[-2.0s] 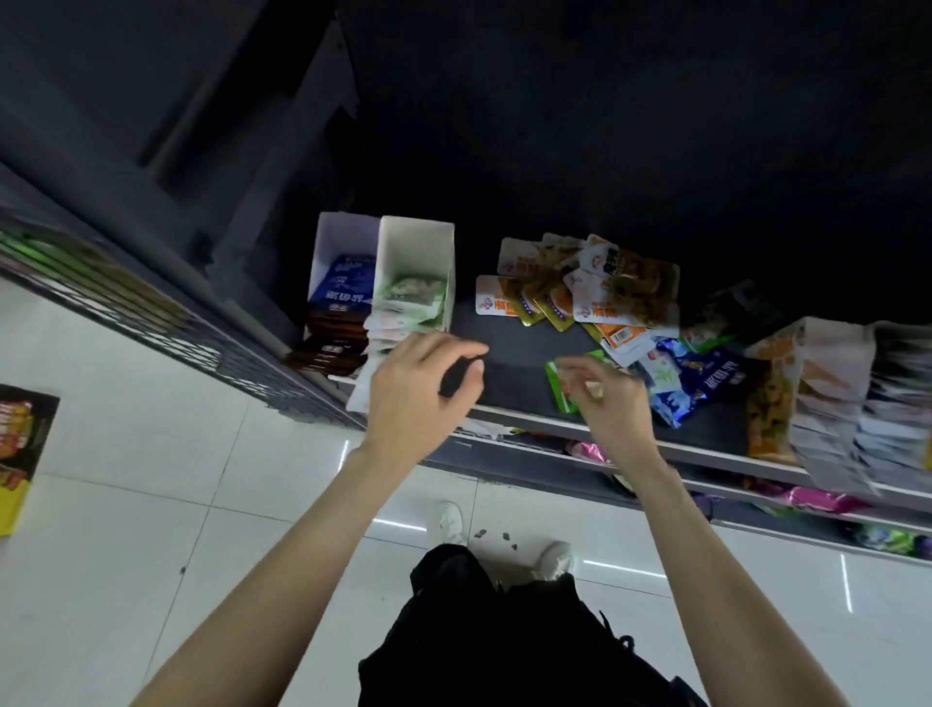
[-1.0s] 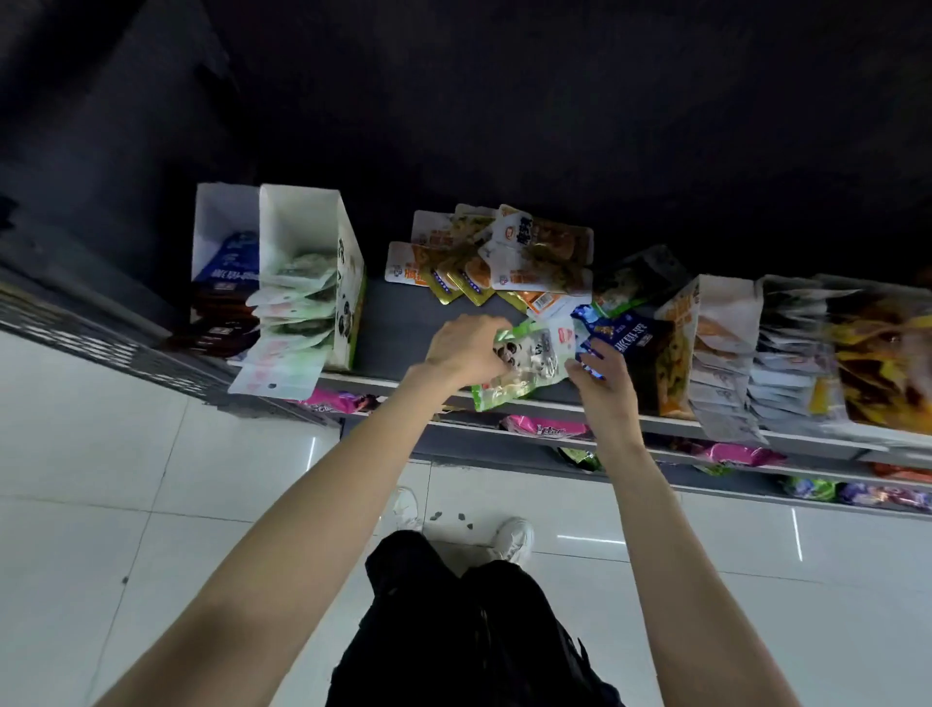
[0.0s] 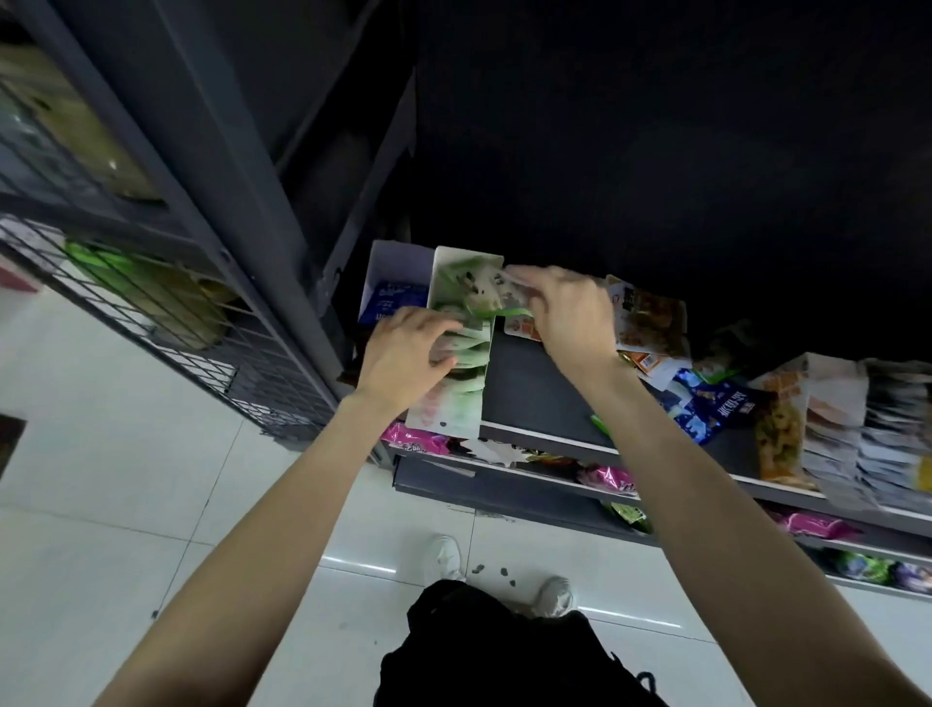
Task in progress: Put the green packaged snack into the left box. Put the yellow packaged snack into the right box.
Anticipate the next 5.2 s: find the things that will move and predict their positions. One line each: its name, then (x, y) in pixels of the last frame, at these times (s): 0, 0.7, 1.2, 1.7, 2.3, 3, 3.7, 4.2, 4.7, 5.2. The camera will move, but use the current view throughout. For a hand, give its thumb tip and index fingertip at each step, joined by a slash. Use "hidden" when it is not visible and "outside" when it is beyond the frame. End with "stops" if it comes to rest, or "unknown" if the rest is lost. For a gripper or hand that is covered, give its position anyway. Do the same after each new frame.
green panda snack pouch: (485, 290) (454, 310) (467, 294) (467, 294) (467, 294) hidden hidden hidden hidden hidden
green panda snack pouch: (601, 424) (601, 424) (601, 424) (705, 418) (755, 440) (552, 260) (461, 283) (449, 293) (465, 297) (475, 280)
left hand: (452, 356)/(454, 325) (441, 348)/(447, 343) (617, 403)/(612, 393) (639, 434)/(611, 388) (618, 408)/(634, 387) (497, 357)/(483, 281) (450, 327)/(467, 313) (437, 341)/(444, 343) (465, 329)/(465, 313) (605, 363)/(594, 348)
right hand: (542, 290)/(512, 259) (474, 307)/(450, 290) (666, 430)/(647, 410) (663, 430)/(658, 403) (683, 415)/(692, 374) (610, 255)/(582, 240) (503, 285)/(461, 266) (474, 291)/(452, 264) (496, 316)/(472, 290) (673, 396)/(653, 383)

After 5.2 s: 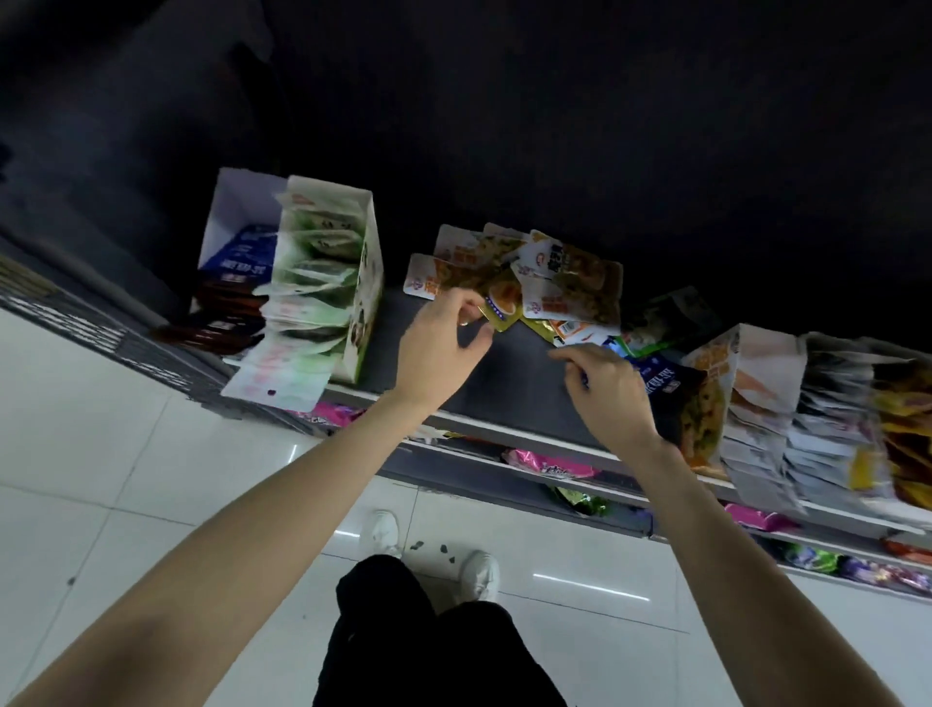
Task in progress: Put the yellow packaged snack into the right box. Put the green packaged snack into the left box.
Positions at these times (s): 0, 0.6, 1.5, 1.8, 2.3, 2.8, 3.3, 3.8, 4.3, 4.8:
green panda snack pouch: (666, 321) (666, 321) (666, 321) (666, 321) (666, 321) (666, 321) (666, 321) (666, 321) (666, 321) (639, 334)
gold snack pouch with white top: (504, 297) (495, 318) (481, 414) (630, 454) outside (865, 368) (851, 368) hidden hidden hidden
left hand: (490, 327)/(479, 308) (481, 334)/(466, 295) (437, 392)/(433, 366) (560, 394)/(565, 377) (880, 376)/(883, 328) (860, 396)/(877, 378) (827, 405)/(849, 383) (544, 383)/(539, 358) (537, 374)/(533, 348) (530, 375)/(535, 341)
right hand: (575, 369)/(554, 354) (545, 361)/(536, 326) (526, 415)/(530, 428) (688, 477)/(683, 509) outside (922, 372)/(878, 339) (908, 382)/(865, 355) (652, 398)/(633, 369) (581, 377)/(599, 346) (634, 363)/(614, 339)

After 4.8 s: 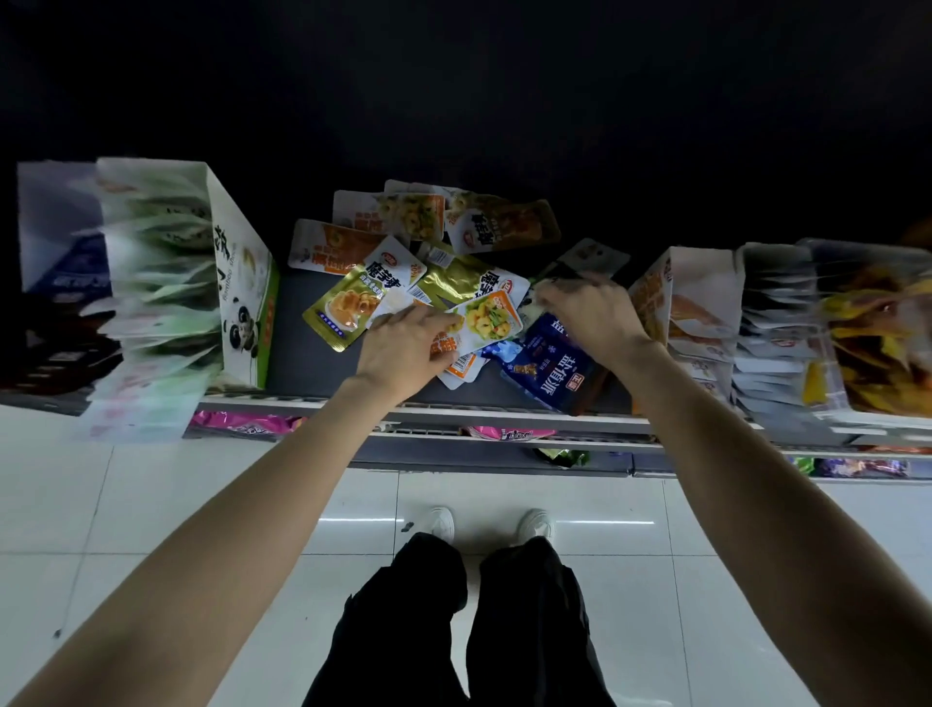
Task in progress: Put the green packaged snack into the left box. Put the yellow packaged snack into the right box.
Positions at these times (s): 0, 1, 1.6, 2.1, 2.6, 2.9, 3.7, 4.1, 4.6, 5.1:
green panda snack pouch: (574, 277) (475, 339) (228, 295) (213, 66) (166, 209) (165, 205) (145, 185) stops
white and orange snack pouch: (481, 322) (481, 322) (481, 322) (481, 322) (481, 322) (481, 322) (468, 320) (417, 309) (688, 392) (720, 284)
left hand: (456, 344)/(457, 305) (408, 408)/(445, 424) (130, 352)/(125, 336) (118, 217)/(127, 167) (123, 273)/(138, 257) (92, 246)/(113, 227) (449, 358)/(425, 301) (423, 350)/(411, 278) (731, 395)/(747, 336) (681, 295)/(680, 277)
right hand: (569, 310)/(544, 288) (492, 332)/(500, 317) (190, 331)/(206, 301) (155, 89)/(176, 95) (135, 182)/(130, 182) (168, 217)/(153, 188) (508, 383)/(515, 355) (512, 358)/(524, 305) (696, 396)/(752, 312) (801, 282)/(813, 279)

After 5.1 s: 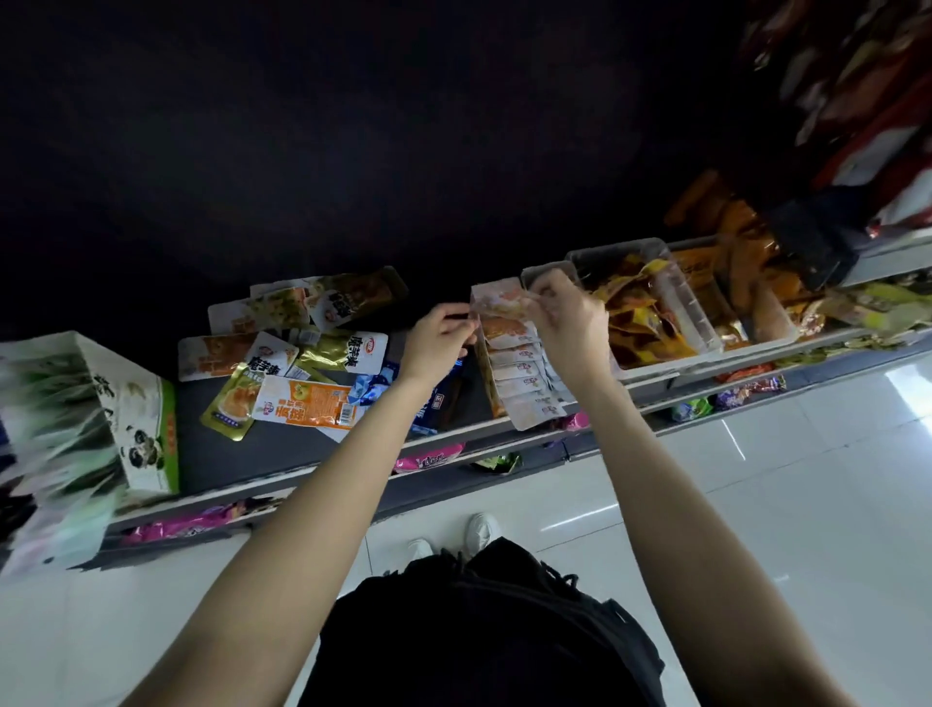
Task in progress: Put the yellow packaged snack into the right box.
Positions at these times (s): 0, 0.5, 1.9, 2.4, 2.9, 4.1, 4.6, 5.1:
white and orange snack pouch: (306, 402) (306, 402) (300, 392) (357, 381) (483, 399) (501, 326) hidden hidden
left hand: (470, 326)/(471, 312) (486, 330)/(485, 315) (279, 395)/(271, 385) (328, 407)/(328, 385) (436, 380)/(440, 362) (502, 347)/(481, 309) (322, 405)/(316, 397) (271, 406)/(254, 381)
right hand: (531, 299)/(537, 296) (546, 349)/(533, 336) (311, 440)/(316, 380) (381, 376)/(383, 366) (522, 403)/(534, 378) (525, 328)/(505, 317) (418, 397)/(398, 387) (314, 424)/(303, 402)

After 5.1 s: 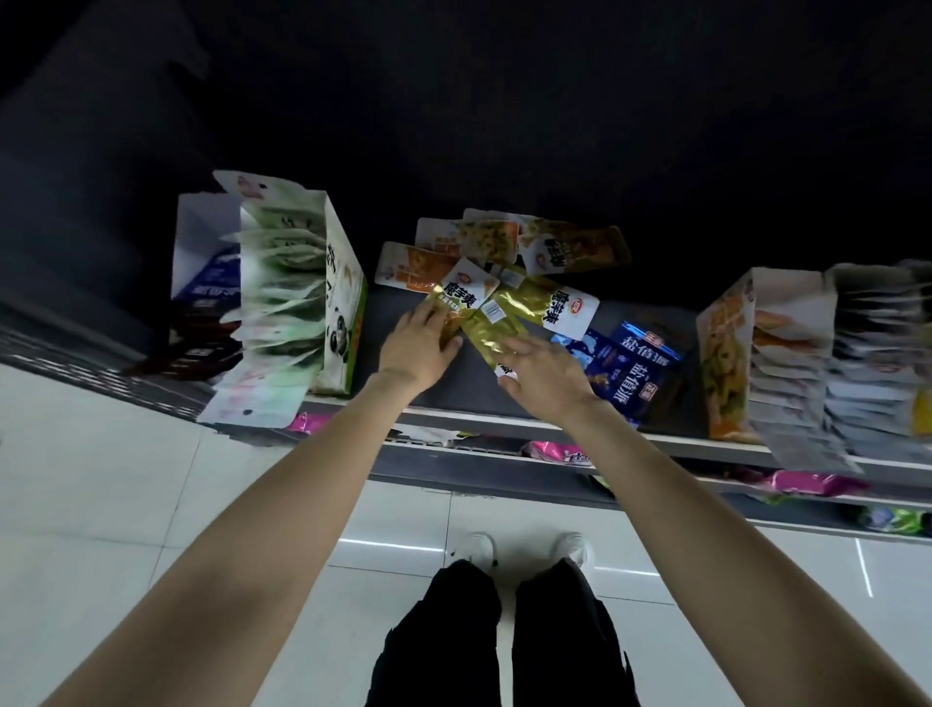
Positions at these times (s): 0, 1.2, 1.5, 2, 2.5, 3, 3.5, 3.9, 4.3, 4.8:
gold snack pouch with white top: (450, 299) (541, 421) outside outside (912, 278) outside hidden hidden hidden hidden
gold snack pouch with white top: (498, 338) (498, 338) (498, 338) (498, 338) (498, 338) (498, 338) (498, 338) (516, 341) (521, 358) (610, 378)
left hand: (459, 337)/(445, 306) (533, 454)/(529, 418) (720, 303)/(727, 255) (927, 311)/outside (901, 316)/(911, 304) (928, 295)/(921, 280) (516, 380)/(491, 332) (516, 384)/(533, 331) (513, 356)/(513, 340) (623, 342)/(636, 350)
right hand: (498, 371)/(490, 344) (592, 407)/(588, 383) outside outside outside/(921, 234) outside (615, 381)/(593, 348) (594, 395)/(586, 351) (586, 385)/(589, 341) (675, 368)/(707, 311)

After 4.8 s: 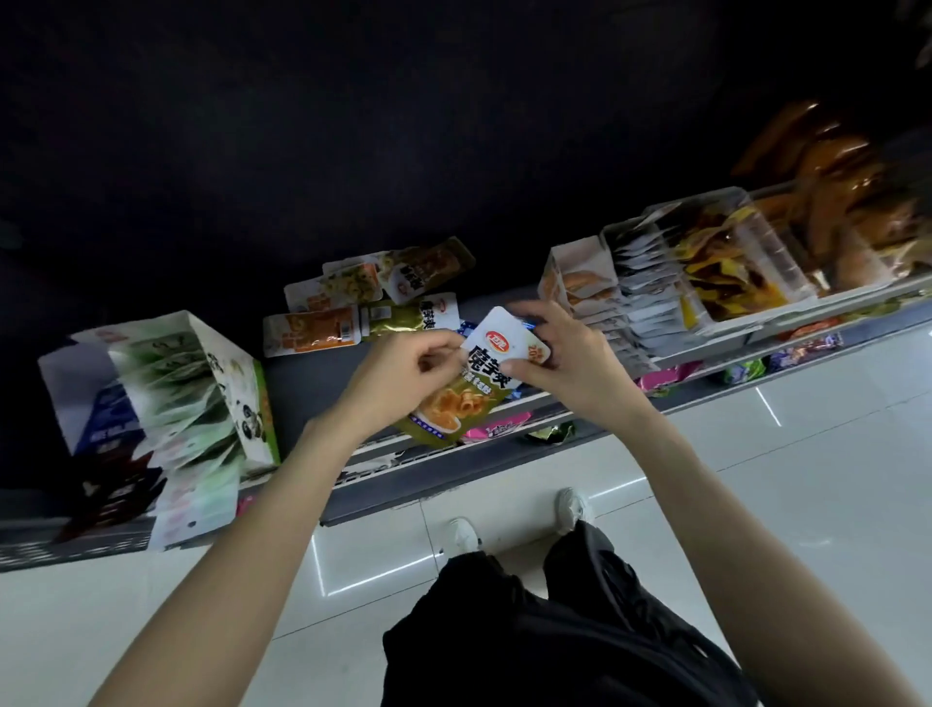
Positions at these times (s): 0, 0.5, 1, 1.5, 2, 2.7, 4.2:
gold snack pouch with white top: (469, 379) (784, 257) (708, 240) (646, 263) hidden hidden hidden
gold snack pouch with white top: (411, 316) (411, 316) (411, 316) (411, 316) (411, 316) (416, 317) (657, 359)
left hand: (462, 355)/(472, 358) (639, 270)/(626, 238) (639, 237)/(633, 208) (638, 232)/(628, 201) (521, 345)/(520, 346) (425, 351)/(404, 315) (579, 369)/(620, 331)
right hand: (500, 362)/(511, 311) (830, 260)/(830, 250) (762, 225)/(750, 221) (676, 269)/(668, 259) (628, 327)/(603, 326) (484, 366)/(468, 351) (699, 350)/(710, 348)

